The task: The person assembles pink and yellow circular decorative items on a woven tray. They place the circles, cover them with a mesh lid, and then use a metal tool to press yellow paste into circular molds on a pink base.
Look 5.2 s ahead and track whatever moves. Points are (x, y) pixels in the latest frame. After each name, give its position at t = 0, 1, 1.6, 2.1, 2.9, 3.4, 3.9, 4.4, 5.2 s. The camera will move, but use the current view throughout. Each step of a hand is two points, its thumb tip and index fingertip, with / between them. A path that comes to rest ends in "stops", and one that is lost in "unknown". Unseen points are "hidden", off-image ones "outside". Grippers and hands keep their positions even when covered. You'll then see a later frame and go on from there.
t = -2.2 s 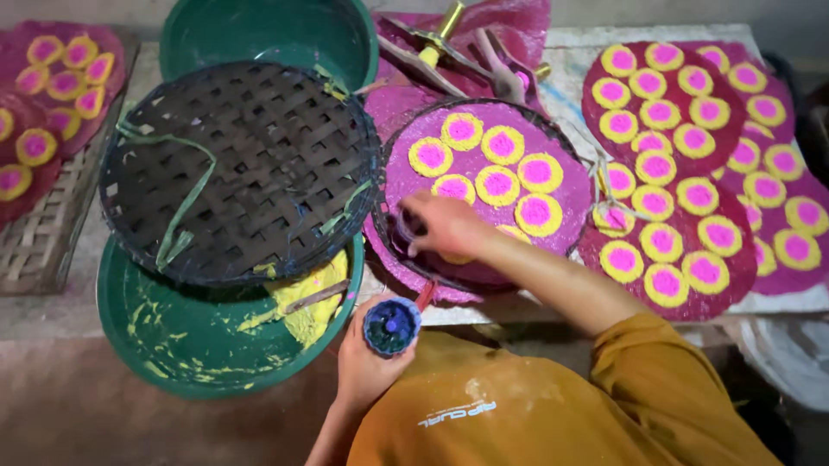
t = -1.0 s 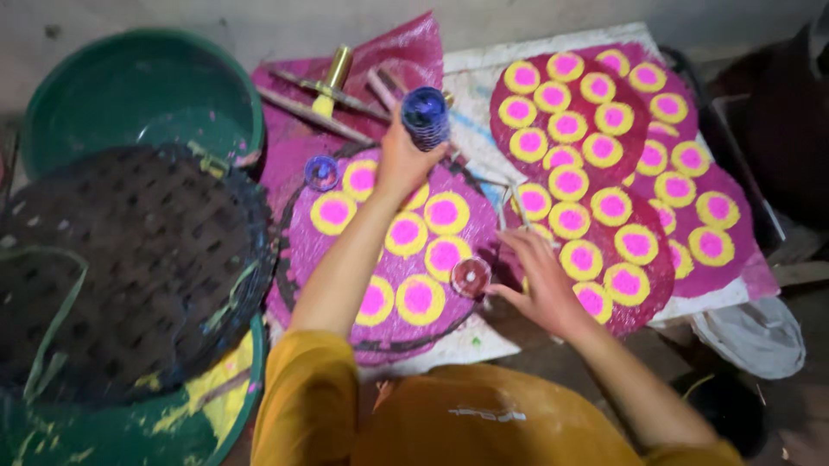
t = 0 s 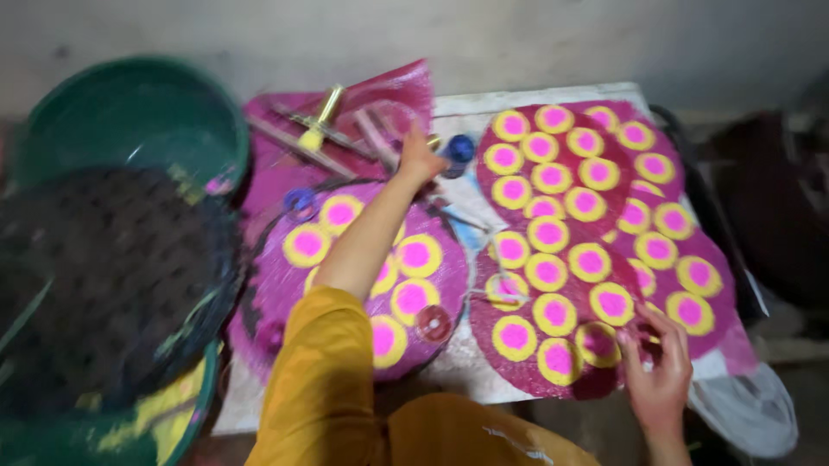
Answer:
dark woven tray with pale green string: (97, 287) (97, 287) (85, 289) (5, 303) (334, 284) (375, 287) stops
dark red mat with dough circles: (554, 304) (554, 304) (554, 304) (554, 304) (554, 304) (554, 304) (571, 290) (572, 303) outside
left hand: (449, 162)/(420, 117) outside outside outside (254, 364)/(233, 354) (345, 349)/(339, 324) (509, 368)/(502, 341) (497, 344)/(493, 336) (676, 327)/(666, 327)
right hand: (622, 334)/(640, 308) (524, 224)/(541, 205) (222, 241)/(233, 227) (236, 240)/(246, 197) (440, 254)/(449, 225) (595, 270)/(604, 247) (676, 289)/(677, 282) (650, 256)/(659, 256) outside

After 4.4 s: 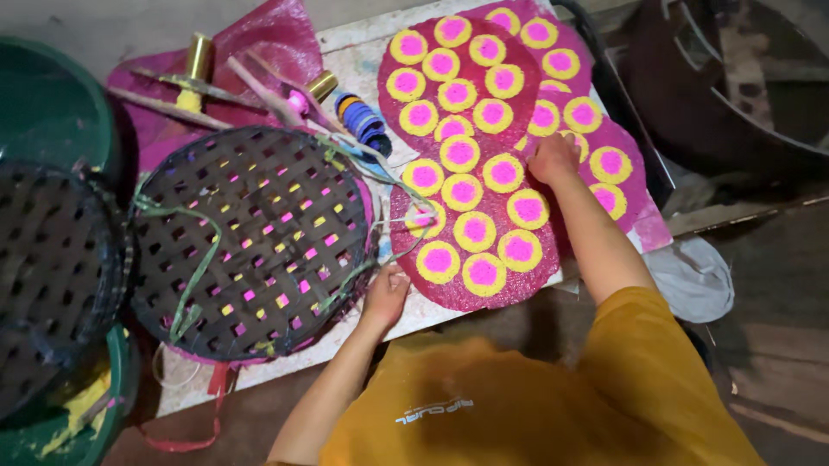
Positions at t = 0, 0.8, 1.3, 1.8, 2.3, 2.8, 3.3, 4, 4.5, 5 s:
dark red mat with dough circles: (474, 223) (620, 217) (387, 205) (237, 255) (236, 248) stops
stack of small plastic cups: (363, 123) (363, 123) (363, 123) (363, 123) (363, 123) (352, 119) (352, 118) (327, 123) stops
small blue plastic cup: hidden hidden hidden hidden hidden hidden hidden (182, 219) (177, 221) (158, 226)
left hand: (408, 279)/(405, 273) (493, 220)/(489, 222) (238, 237)/(236, 239) (153, 326)/(144, 332) (72, 439)/(58, 435) (120, 405)/(110, 400) (165, 361)/(154, 356) (168, 371)/(157, 366) (131, 335)/(154, 312) (78, 374)/(78, 353)
right hand: (530, 159)/(540, 157) (707, 99)/(722, 87) (453, 72)/(469, 57) (267, 155)/(269, 145) (287, 112)/(277, 93) (382, 143)/(367, 110) (378, 124)/(377, 115) (204, 194)/(195, 191) (200, 188)/(198, 187) (209, 199)/(199, 200)

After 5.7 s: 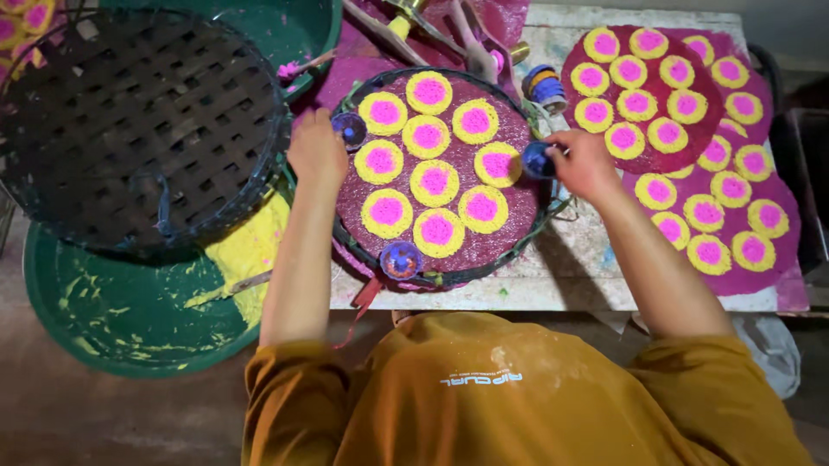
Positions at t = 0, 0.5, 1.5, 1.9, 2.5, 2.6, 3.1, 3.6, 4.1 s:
dark woven tray with blue string: (140, 127) (140, 127) (164, 97) (308, 100) (489, 109) (463, 138) (513, 177) (460, 192) (427, 187)
dark open-weave tray: hidden hidden hidden (117, 175) (207, 142) (197, 121) stops
left hand: (335, 137)/(325, 118) (271, 175)/(252, 157) (75, 212)/(55, 180) (195, 188)/(186, 155) (233, 233)/(212, 190) (254, 222)/(224, 181) (328, 206)/(345, 192) (338, 217)/(331, 193) (335, 227)/(294, 197)
right hand: (547, 152)/(545, 141) (556, 131)/(560, 117) (442, 140)/(438, 104) (475, 125)/(484, 85) (615, 187)/(631, 141) (596, 203)/(601, 151) (635, 231)/(647, 195) (583, 224)/(598, 190) (547, 212)/(562, 182)

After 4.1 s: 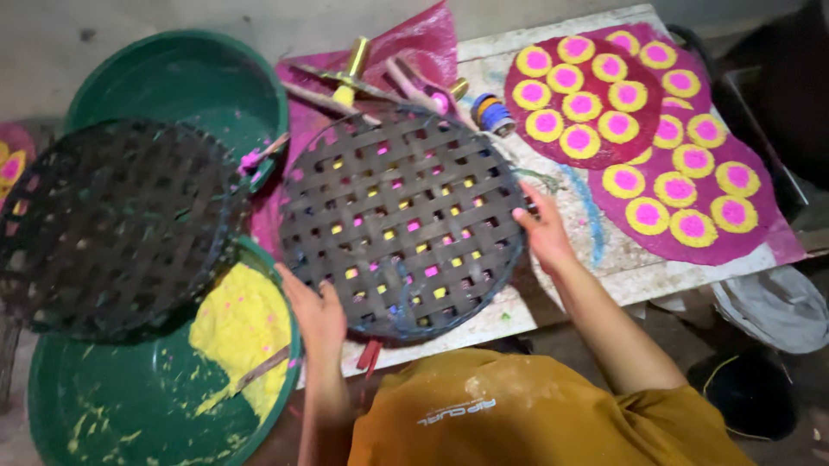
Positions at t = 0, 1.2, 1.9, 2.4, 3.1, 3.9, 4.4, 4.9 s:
dark woven tray with blue string: (402, 223) (435, 209) stops
dark red mat with dough circles: (580, 100) (622, 73) (612, 71) (610, 67) (621, 57) (521, 106) (433, 204) (433, 204)
stack of small plastic cups: (492, 115) (492, 115) (492, 115) (492, 115) (492, 115) (496, 106) (499, 100) (514, 92)
left hand: (325, 282)/(279, 264) (544, 64)/(532, 60) (535, 68)/(524, 64) (538, 47)/(530, 47) (547, 40)/(542, 38) (393, 116)/(391, 109) (322, 257)/(306, 250) (327, 298)/(312, 287)
right hand: (516, 215)/(521, 185) (697, 56)/(706, 60) (676, 64)/(679, 63) (667, 37)/(668, 38) (680, 20)/(681, 24) (568, 13)/(569, 7) (523, 92)/(508, 82) (531, 78)/(524, 72)

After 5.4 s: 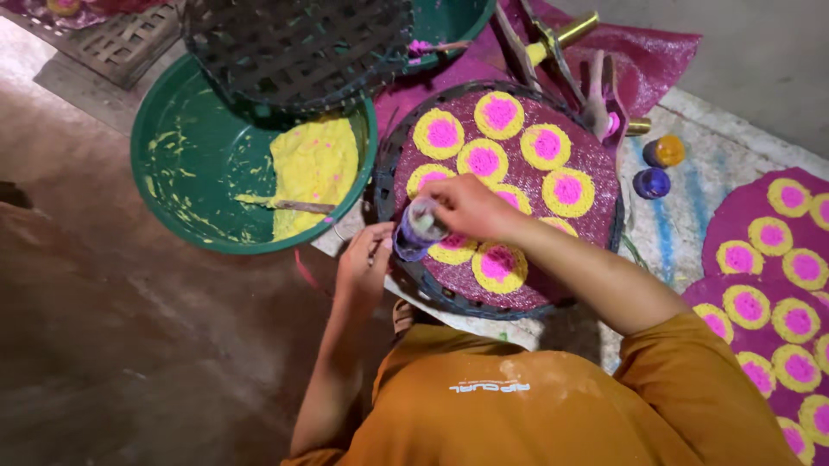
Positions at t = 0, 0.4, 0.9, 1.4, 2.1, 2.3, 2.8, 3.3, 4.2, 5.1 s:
dark open-weave tray: (298, 39) (298, 39) (298, 39) (296, 17) (482, 165) (481, 187) (484, 179) stops
pink mat with dough circles: (764, 349) (764, 349) (764, 349) (764, 349) (764, 349) (764, 349) (764, 349) (724, 341) (815, 376) (484, 202)
small clear plastic cup: (427, 216) (476, 105) (620, 209) (603, 229) hidden hidden hidden hidden hidden hidden
left hand: (390, 240)/(393, 225) (405, 241)/(401, 225) (227, 110)/(210, 99) (244, 67)/(231, 66) (348, 205)/(352, 179) (363, 225)/(354, 199) (382, 213)/(349, 182) (674, 318)/(689, 304) outside (383, 177)/(378, 172)
right hand: (427, 205)/(420, 198) (487, 100)/(487, 88) (629, 200)/(629, 191) (662, 212)/(666, 189) (618, 182)/(626, 150) (601, 201)/(613, 179) (609, 206)/(634, 177) outside outside (636, 169)/(633, 171)

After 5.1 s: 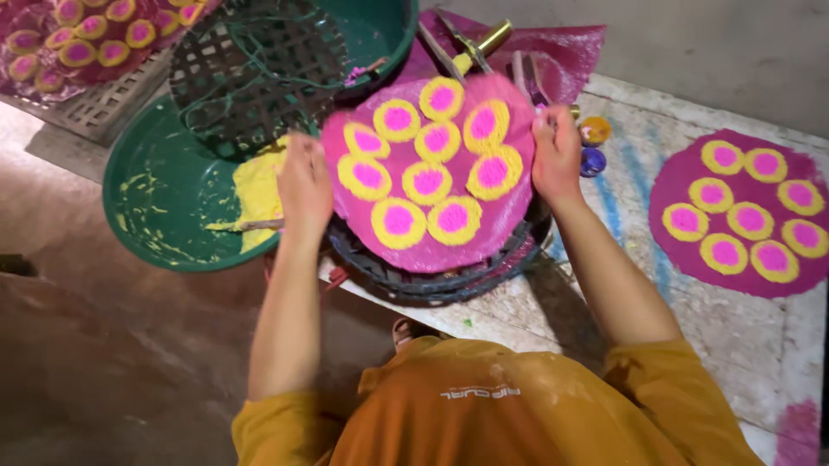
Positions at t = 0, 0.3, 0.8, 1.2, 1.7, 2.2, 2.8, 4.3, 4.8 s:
dark woven tray with teal string: (259, 75) (259, 75) (259, 75) (259, 75) (259, 75) (259, 75) (259, 75) (402, 176) (389, 167)
small orange plastic cup: (593, 129) (593, 129) (593, 129) (516, 164) (359, 233) (354, 116) (359, 101) hidden hidden
small purple plastic cup: (591, 160) (591, 160) (597, 132) (610, 111) (377, 239) (360, 116) (509, 203) hidden hidden
small blue plastic cup: hidden hidden hidden hidden (350, 224) (318, 211) stops
left hand: (320, 146)/(316, 144) (334, 185)/(323, 178) (309, 199)/(294, 191) (320, 212)/(306, 202) (328, 225)/(321, 213) (333, 245)/(316, 225) (235, 155)/(221, 141) (303, 223)/(287, 194) (288, 204)/(259, 183)
right hand: (540, 119)/(540, 122) (548, 143)/(552, 145) (586, 135)/(619, 106) (584, 111)/(613, 87) (369, 253)/(336, 206) (342, 142)/(342, 86) (473, 221)/(499, 163) (493, 146)/(493, 122) (551, 183)/(562, 168)

